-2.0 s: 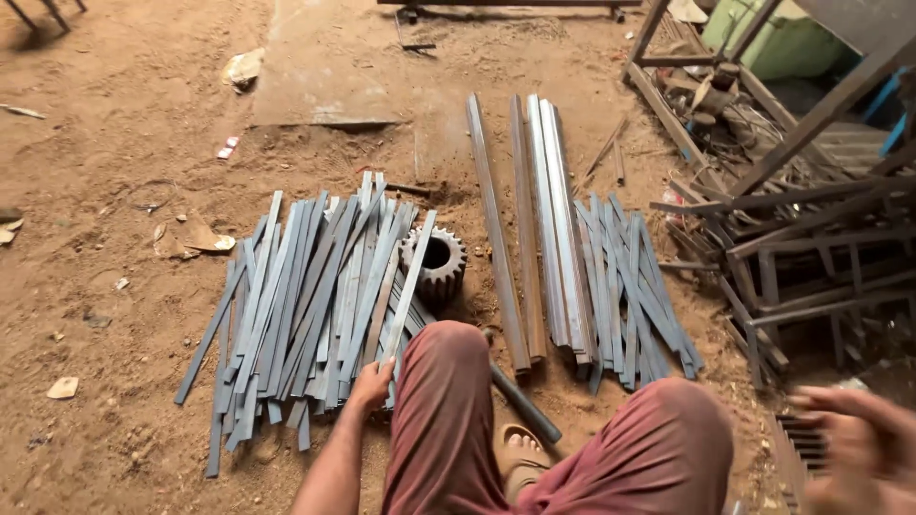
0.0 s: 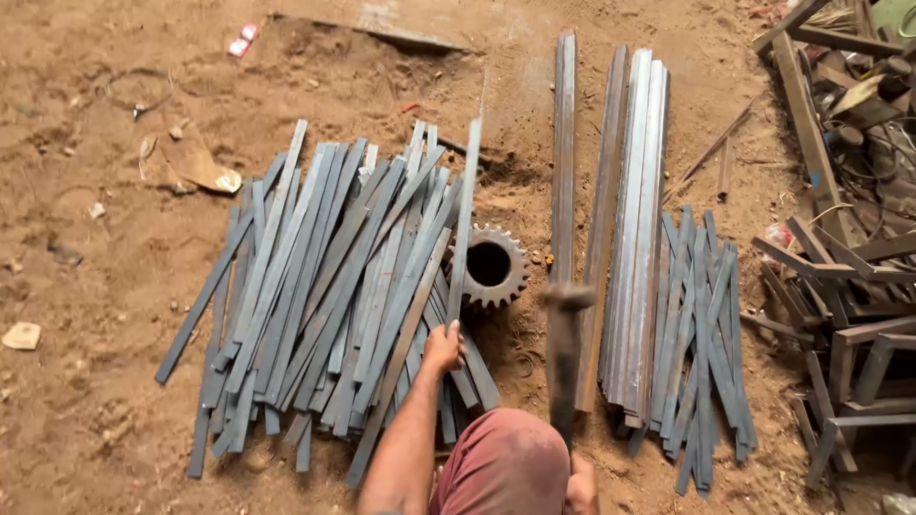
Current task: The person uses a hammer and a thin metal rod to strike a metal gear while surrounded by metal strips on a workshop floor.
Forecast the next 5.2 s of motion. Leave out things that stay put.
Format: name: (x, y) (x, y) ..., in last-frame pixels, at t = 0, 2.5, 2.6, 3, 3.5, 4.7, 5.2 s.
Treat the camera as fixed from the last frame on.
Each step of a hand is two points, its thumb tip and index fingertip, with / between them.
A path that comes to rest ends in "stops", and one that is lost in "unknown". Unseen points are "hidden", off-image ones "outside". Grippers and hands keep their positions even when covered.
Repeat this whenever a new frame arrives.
ball-peen hammer with dark handle: hidden (514, 312) (525, 334) (533, 326) (531, 329) (543, 289) (547, 269)
flat blue-grey metal strip: (464, 229) hidden (434, 329) (498, 241) (485, 227) hidden hidden

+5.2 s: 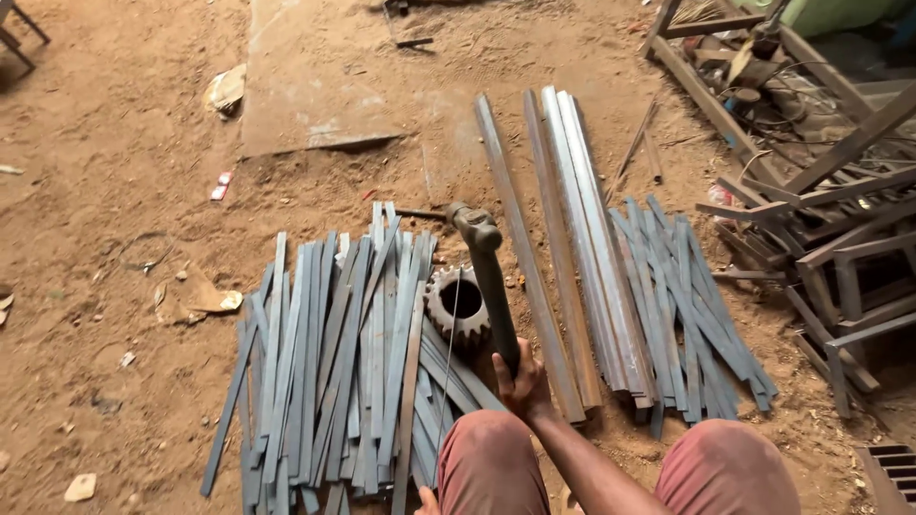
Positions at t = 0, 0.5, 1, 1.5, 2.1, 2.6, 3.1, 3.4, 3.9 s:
ball-peen hammer with dark handle: (491, 286) (507, 331) (519, 340) (518, 343) (511, 341) stops
flat blue-grey metal strip: hidden (444, 353) (483, 262) (489, 263) (721, 300) stops
flat blue-grey metal strip: hidden hidden (398, 341) (398, 341) (398, 341) (398, 341) (388, 327) (399, 295) (465, 286)
right hand: (496, 356)/(509, 343) (514, 379)/(531, 375) (518, 381)/(525, 393) (518, 383)/(523, 395) (514, 390)/(519, 398) stops

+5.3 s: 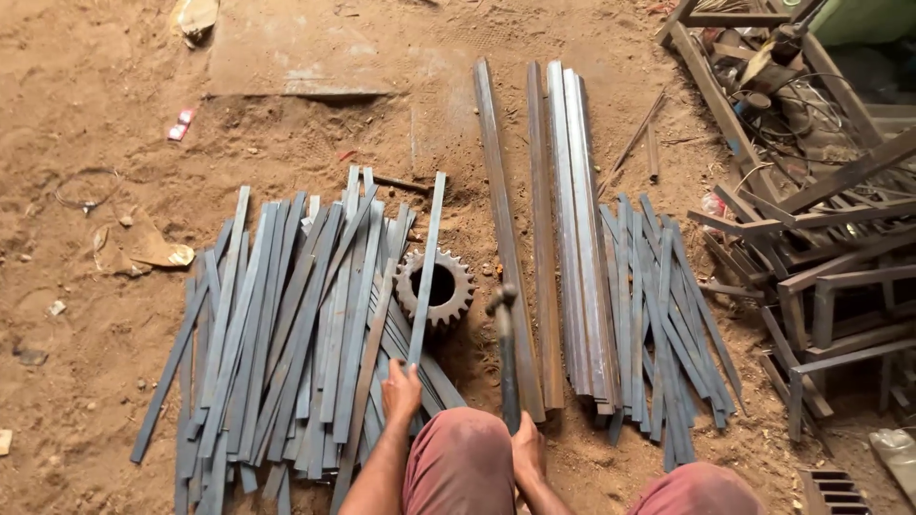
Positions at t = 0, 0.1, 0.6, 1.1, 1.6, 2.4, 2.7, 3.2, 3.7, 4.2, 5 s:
ball-peen hammer with dark handle: (507, 358) (513, 375) (506, 408) (512, 394) (478, 334) (545, 314) (455, 306) (463, 301) (451, 280) (497, 314) (492, 323)
flat blue-grey metal strip: (426, 272) (428, 268) (463, 276) (450, 287) (439, 264) (414, 262) (416, 266) (423, 294) (422, 320) (439, 295) (458, 261)
left hand: (414, 365)/(401, 362) (421, 361)/(403, 348) (390, 312)/(376, 285) (422, 368)/(423, 388) (444, 295)/(459, 298) (411, 354)/(420, 374) (416, 356)/(424, 379) (419, 385)/(427, 411) (416, 422)/(420, 445) (424, 371)/(422, 394) (450, 300)/(466, 305)
right hand: (498, 422)/(513, 421) (508, 433)/(521, 430) (510, 463)/(528, 429) (509, 445)/(526, 418) (474, 397)/(496, 364) (498, 371)/(493, 359) (464, 365)/(473, 368) (465, 358)/(479, 353) (457, 342)/(472, 335) (498, 374)/(513, 376) (494, 379)/(503, 375)

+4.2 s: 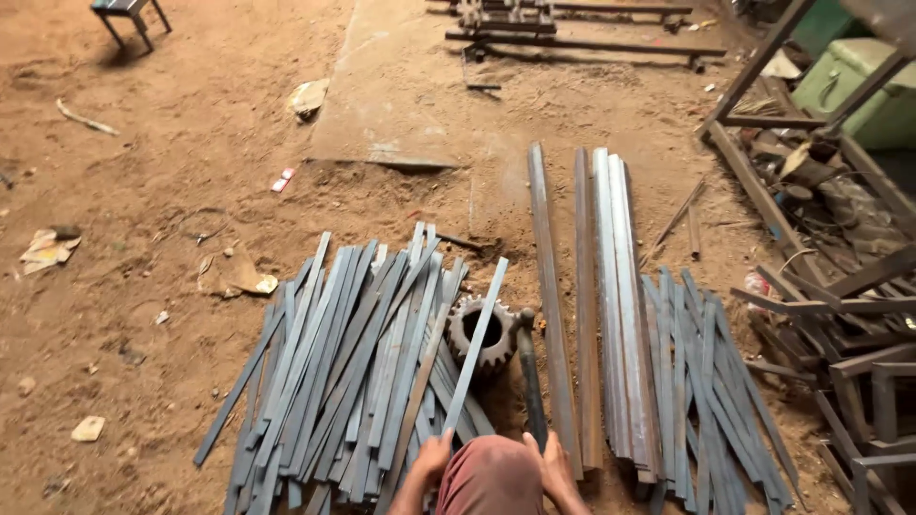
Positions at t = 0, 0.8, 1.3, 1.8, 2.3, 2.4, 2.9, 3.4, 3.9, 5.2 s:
ball-peen hammer with dark handle: (531, 375) (525, 382) (525, 390) (527, 382) (513, 373) (539, 347) (527, 356) (569, 327) (519, 371) (528, 393)
flat blue-grey metal strip: (475, 351) (499, 317) (514, 293) (500, 305) (501, 302) (493, 305) (469, 336) (453, 391) (439, 389) (480, 328)
left hand: (452, 424)/(448, 449) (488, 353)/(502, 360) (515, 312)/(532, 319) (455, 391)/(450, 389) (455, 387)/(451, 389) (448, 395)/(447, 396) (430, 448)/(421, 450) outside (418, 474)/(406, 473) (460, 413)/(458, 403)
right hand: (527, 435)/(542, 442) (522, 439)/(531, 439) (518, 439)/(526, 445) (525, 445)/(534, 453) (516, 425)/(525, 436) (531, 409)/(534, 426) (514, 414)/(524, 419) (525, 389)/(534, 390) (513, 419)/(527, 414) (522, 448)/(540, 451)

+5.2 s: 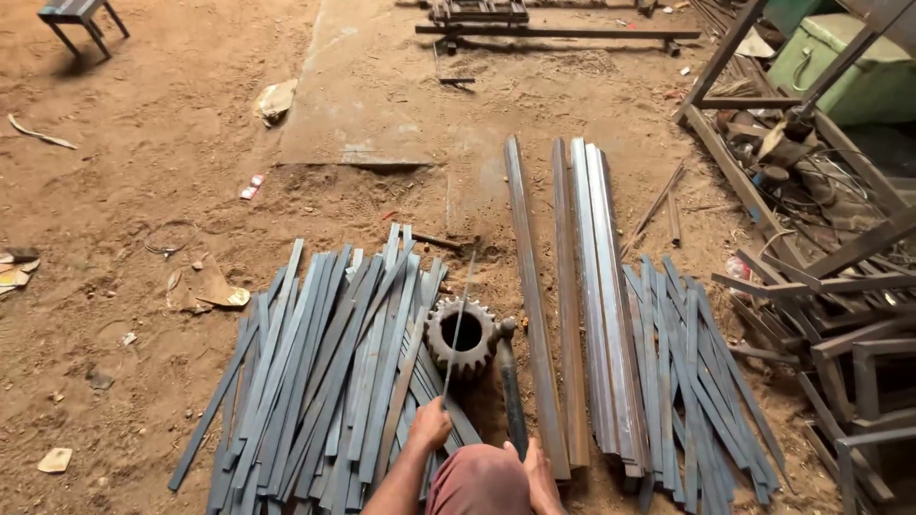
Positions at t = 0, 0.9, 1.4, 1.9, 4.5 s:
ball-peen hammer with dark handle: (510, 386) (503, 398) (504, 404) (502, 398) hidden
flat blue-grey metal strip: (459, 326) (459, 354) (481, 312) (461, 320) (462, 295)
left hand: (444, 412)/(443, 401) (455, 373)/(472, 379) (482, 329)/(501, 338) (459, 340)/(479, 355) (458, 317)/(483, 324)
right hand: (506, 441)/(525, 443) (503, 453)/(521, 455) (496, 448)/(515, 454) (495, 454)/(512, 459) unknown

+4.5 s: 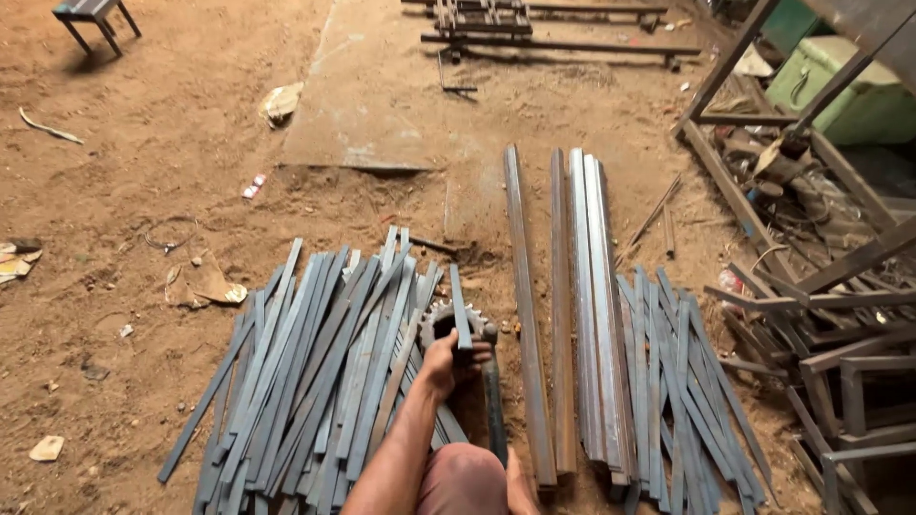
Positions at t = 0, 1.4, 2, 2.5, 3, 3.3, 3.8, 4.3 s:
ball-peen hammer with dark handle: hidden (522, 398) (492, 400) (497, 398) (500, 397) (501, 397) (504, 414) (501, 415)
flat blue-grey metal strip: (459, 305) (451, 310) (453, 315) (462, 309) (494, 256) (464, 305) (472, 322) (476, 311)
left hand: (455, 327)/(481, 336) (435, 412)/(431, 415) (432, 414)/(422, 419) (454, 373)/(438, 375) (465, 277)/(498, 289) (458, 365)/(463, 372) (474, 344)/(497, 346) (472, 323)/(501, 332)

